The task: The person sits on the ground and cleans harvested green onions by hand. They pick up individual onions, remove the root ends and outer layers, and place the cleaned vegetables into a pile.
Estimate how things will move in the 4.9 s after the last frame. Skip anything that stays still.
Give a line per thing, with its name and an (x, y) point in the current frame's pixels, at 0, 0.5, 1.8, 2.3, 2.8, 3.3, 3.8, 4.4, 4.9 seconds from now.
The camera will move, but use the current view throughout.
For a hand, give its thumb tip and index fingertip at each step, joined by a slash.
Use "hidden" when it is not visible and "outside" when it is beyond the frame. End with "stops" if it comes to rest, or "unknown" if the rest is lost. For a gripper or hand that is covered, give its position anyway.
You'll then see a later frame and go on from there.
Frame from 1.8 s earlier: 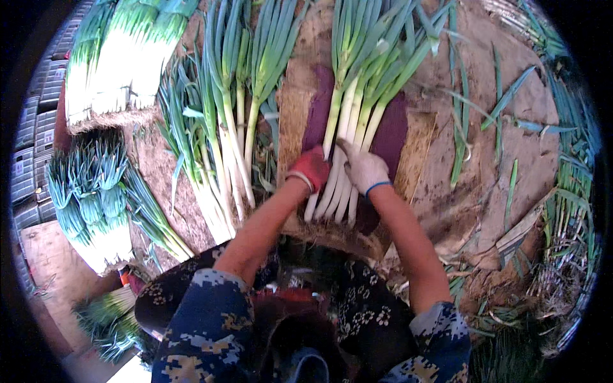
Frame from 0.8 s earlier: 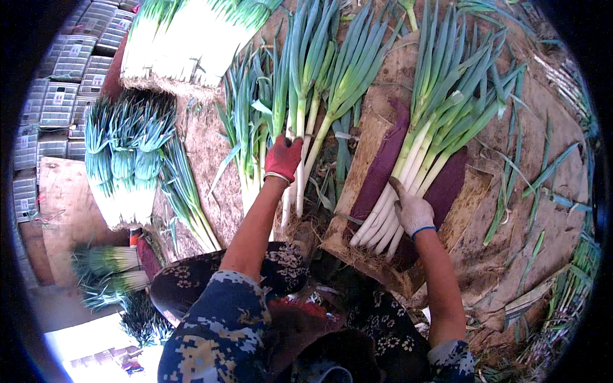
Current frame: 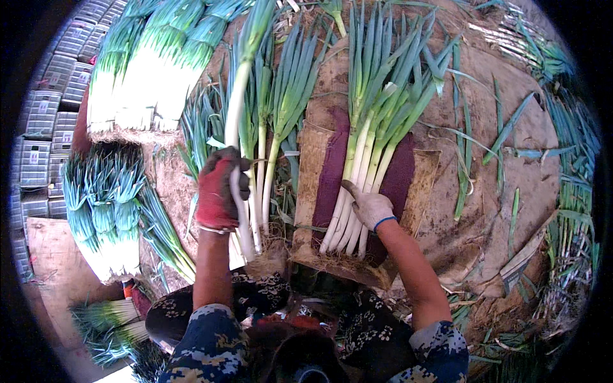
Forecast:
green onion with long white stalk: (237, 96) (346, 151) (343, 150) (343, 150) (343, 150) (343, 150) (343, 150) (343, 150) hidden
green onion with fanned leaves: (275, 148) (275, 148) (276, 152) (260, 137) (324, 115) (332, 147) (334, 153) (333, 155) (335, 150)
left hand: (230, 151)/(235, 154) (338, 195)/(327, 190) (275, 176)/(265, 171) (261, 156)/(254, 157) (323, 133)/(324, 133) (328, 183)/(322, 167) (326, 200)/(324, 174) (319, 250)/(316, 243) (318, 242)/(317, 236)
right hand: (358, 202)/(346, 182) (358, 205)/(349, 184) (350, 208)/(336, 188) (351, 208)/(338, 189) (353, 205)/(337, 189) (349, 206)/(338, 186) (349, 210)/(339, 185) (341, 218)/(329, 190) (340, 218)/(325, 193)

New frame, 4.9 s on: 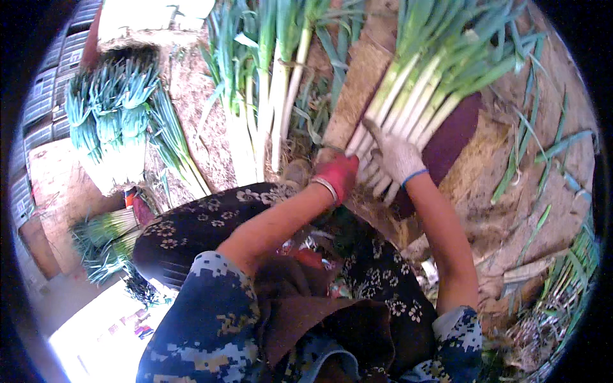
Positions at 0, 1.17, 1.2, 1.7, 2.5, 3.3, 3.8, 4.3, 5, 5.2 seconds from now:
green onion with long white stalk: (282, 69) (213, 22) (202, 18) (378, 70) (381, 78) (386, 72) stops
green onion with straight stalk: (305, 43) (305, 43) (305, 43) (305, 43) (305, 43) (311, 41) (282, 12) (360, 19) (370, 73) (370, 75)
left hand: (345, 171)/(345, 165) (197, 74)/(201, 77) (185, 68)/(191, 71) (357, 110)/(343, 98) (351, 134)/(347, 123) (303, 93)/(293, 88) (250, 58)/(250, 61) (339, 80)/(343, 90) (355, 132)/(343, 124) (353, 135)/(340, 130)

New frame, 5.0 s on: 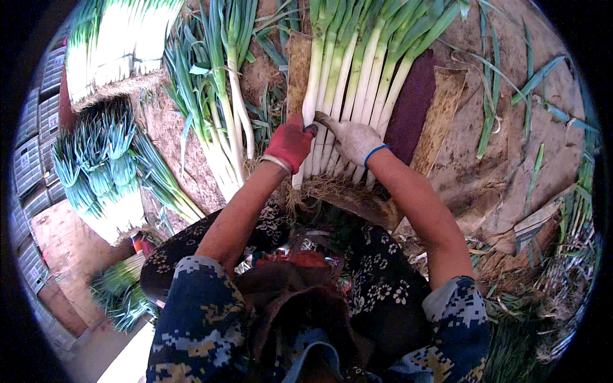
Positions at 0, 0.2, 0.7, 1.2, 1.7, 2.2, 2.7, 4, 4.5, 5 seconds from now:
green onion with curved white stalk: (234, 77) (234, 77) (234, 77) (230, 78) (231, 77) (238, 23) (291, 17) (238, 70) stops
left hand: (314, 128)/(302, 124) (314, 131)/(302, 130) (309, 139)/(299, 127) (243, 124)/(244, 126) (244, 115)/(233, 113) (240, 95)/(244, 95) (287, 102)/(288, 104) (311, 125)/(296, 119) (277, 170)/(278, 172) (253, 158)/(250, 155)
right hand: (345, 137)/(320, 113) (343, 141)/(320, 116) (340, 154)/(319, 115) (338, 140)/(311, 125) (342, 140)/(311, 125) (341, 138)/(315, 122) (340, 142)/(313, 123) (320, 127)/(322, 125) (313, 126)/(325, 121) (320, 123)/(332, 115)

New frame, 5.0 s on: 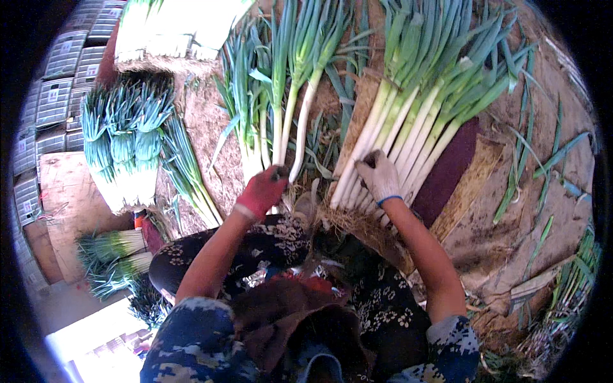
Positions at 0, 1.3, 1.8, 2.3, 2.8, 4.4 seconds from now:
green onion with thick white stalk: (290, 105) (370, 97) outside (375, 60) (364, 108) (368, 110)
green onion with long splayed leaves: (278, 113) (278, 113) (278, 113) (278, 113) (278, 113) (275, 99)
left hand: (288, 182)/(283, 177) (352, 149)/(340, 135) (338, 19)/(337, 19) (344, 114)/(352, 131) (336, 174)/(325, 165) (271, 156)/(259, 154)
right hand: (360, 163)/(371, 158) (351, 167)/(362, 163) (353, 167)/(365, 161) (351, 166)/(361, 162) (350, 167)/(360, 165) (338, 172)/(349, 167)

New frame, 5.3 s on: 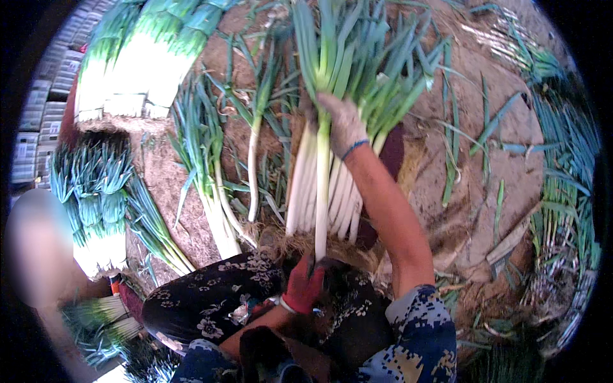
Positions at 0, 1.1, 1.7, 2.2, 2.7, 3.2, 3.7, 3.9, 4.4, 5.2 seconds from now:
green onion with long splayed leaves: (324, 139) (385, 147) (386, 146) (377, 145) (380, 150) stops
large green onion with long stalk: hidden hidden hidden hidden hidden (177, 252) (180, 247) (174, 240) (102, 259) (395, 152)
slender green onion: hidden hidden hidden hidden hidden (173, 258) (179, 250) (175, 243) (171, 223) (171, 223)
left hand: (321, 263)/(316, 250) (353, 237)/(351, 235) (361, 244)/(356, 242) (224, 184)/(225, 175) (237, 241)/(228, 239) (209, 292)/(207, 295) (225, 278)/(221, 280) (215, 271)/(212, 275) (117, 307)/(126, 293) (339, 283)/(332, 262)
right hand: (311, 113)/(317, 97) (366, 153)/(373, 148) (365, 161)/(372, 154) (364, 161)/(369, 152) (376, 161)/(381, 148) (388, 151)/(393, 141) (403, 140)/(411, 134) (399, 147)/(406, 138) (360, 164)/(365, 152) (414, 75)/(409, 77)

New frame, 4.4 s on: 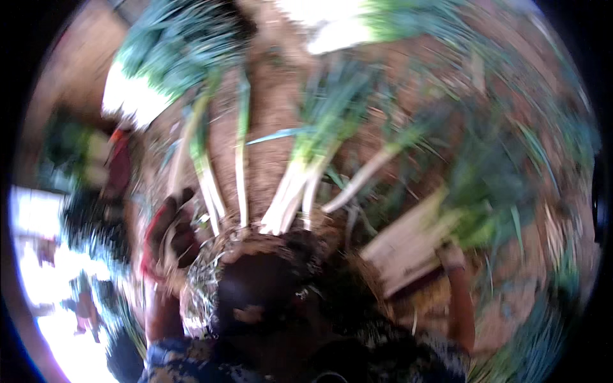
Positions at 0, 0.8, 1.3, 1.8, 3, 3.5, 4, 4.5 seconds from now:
large green onion with long stalk: (192, 129) (472, 265) (503, 217) (470, 231) (474, 255) (455, 248) (456, 249) (459, 252)
left hand: (170, 198)/(193, 190) (382, 318)/(386, 300) (401, 278)/(396, 264) (389, 283)/(387, 274) (402, 294)/(396, 285) (402, 291)/(394, 283) (399, 288)/(394, 284) (311, 119)/(314, 116)
right hand: (436, 246)/(442, 239) (516, 234)/(512, 231) (506, 239)/(504, 243) (494, 225)/(488, 216) (499, 241)/(502, 245) (472, 239)/(488, 238) (437, 254)/(441, 254) (442, 254)/(451, 246)

